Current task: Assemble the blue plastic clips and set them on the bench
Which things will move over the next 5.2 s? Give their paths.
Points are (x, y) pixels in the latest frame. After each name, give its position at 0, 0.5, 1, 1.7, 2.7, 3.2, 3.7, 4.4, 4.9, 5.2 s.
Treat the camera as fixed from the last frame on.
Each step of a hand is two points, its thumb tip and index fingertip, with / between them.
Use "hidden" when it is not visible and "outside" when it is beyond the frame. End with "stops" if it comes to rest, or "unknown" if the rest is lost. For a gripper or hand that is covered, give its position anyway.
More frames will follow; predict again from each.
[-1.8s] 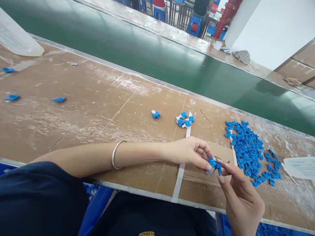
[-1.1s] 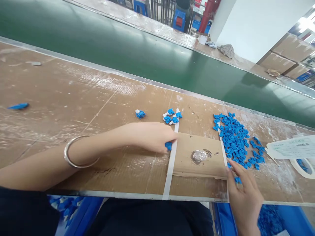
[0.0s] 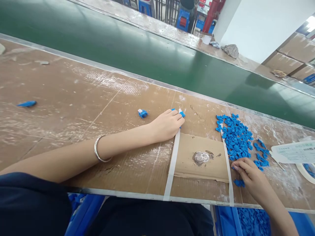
blue and white plastic clip: (182, 126) (187, 131) (191, 138) (191, 142) (195, 161) (197, 170) hidden hidden hidden hidden
blue and white plastic clip: (168, 119) (168, 119) (168, 119) (168, 119) (168, 119) (168, 119) (168, 119) (170, 123) (172, 125) (181, 142)
small blue plastic piece: hidden hidden hidden (218, 161) (205, 161) (199, 168) hidden hidden hidden hidden
left hand: (177, 125)/(177, 126) (187, 135)/(193, 130) (193, 141)/(196, 138) (193, 144)/(195, 141) (205, 166)/(198, 153) (205, 174)/(197, 160) unknown
right hand: (235, 164)/(231, 167) (236, 171)/(232, 165) (236, 174)/(232, 168) (221, 167)/(223, 166) (206, 168)/(209, 165) (204, 183)/(205, 170) (231, 155)/(231, 153) (235, 162)/(233, 158) (233, 166)/(229, 160) (234, 168)/(229, 158)

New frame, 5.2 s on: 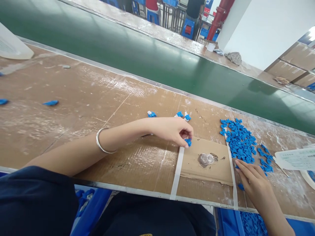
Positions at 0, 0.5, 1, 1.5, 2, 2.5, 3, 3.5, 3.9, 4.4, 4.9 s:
blue and white plastic clip: (188, 142) (195, 147) (200, 159) (197, 158) (203, 160) (188, 147) (173, 134) (160, 122) stops
blue and white plastic clip: (187, 117) (187, 117) (187, 117) (187, 117) (187, 117) (187, 117) (187, 117) (190, 123) (192, 130) (196, 140) (206, 157)
small blue plastic piece: hidden (209, 159) (211, 162) (201, 157) hidden hidden hidden hidden hidden hidden hidden
small blue plastic piece: hidden hidden hidden hidden hidden hidden hidden hidden hidden (210, 160) (216, 163)
left hand: (186, 146)/(187, 143) (199, 151)/(202, 142) (204, 169)/(207, 151) (203, 165)/(202, 149) (204, 167)/(211, 160) (187, 155)/(189, 156) (176, 123)/(178, 124) (183, 127)/(184, 131) (183, 131)/(185, 135) (193, 143)/(202, 140) (207, 163)/(208, 149)
right hand: (238, 171)/(233, 162) (212, 164)/(207, 152) (212, 169)/(219, 156) (198, 173)/(204, 158) (234, 164)/(233, 156) (236, 158)/(234, 156) (237, 164)/(233, 158) (245, 176)/(232, 168) (248, 180)/(235, 169) (213, 164)/(209, 153) (216, 167)/(223, 156)

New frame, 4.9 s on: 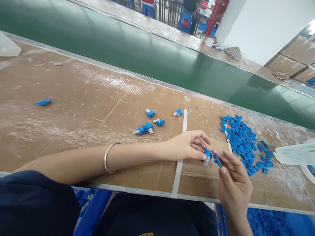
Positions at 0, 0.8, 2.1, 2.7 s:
blue and white plastic clip: (207, 156) (203, 157) (163, 124) (163, 124)
blue and white plastic clip: (178, 113) (178, 113) (198, 134) (205, 150)
small blue plastic piece: hidden hidden (227, 160) (218, 157)
left hand: (208, 162)/(209, 147) (198, 160)/(202, 155) (196, 137)/(201, 130) (207, 155)/(209, 141)
right hand: (218, 165)/(225, 153) (214, 170)/(214, 156) (231, 164)/(230, 154) (217, 162)/(224, 150)

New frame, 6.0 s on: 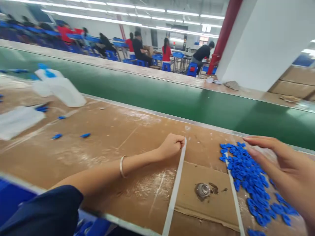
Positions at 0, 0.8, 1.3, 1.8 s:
left hand: (178, 146)/(180, 149) (197, 152)/(197, 154) (199, 150)/(197, 153) (202, 150)/(199, 154)
right hand: (250, 155)/(245, 146) (241, 165)/(236, 159) outside outside

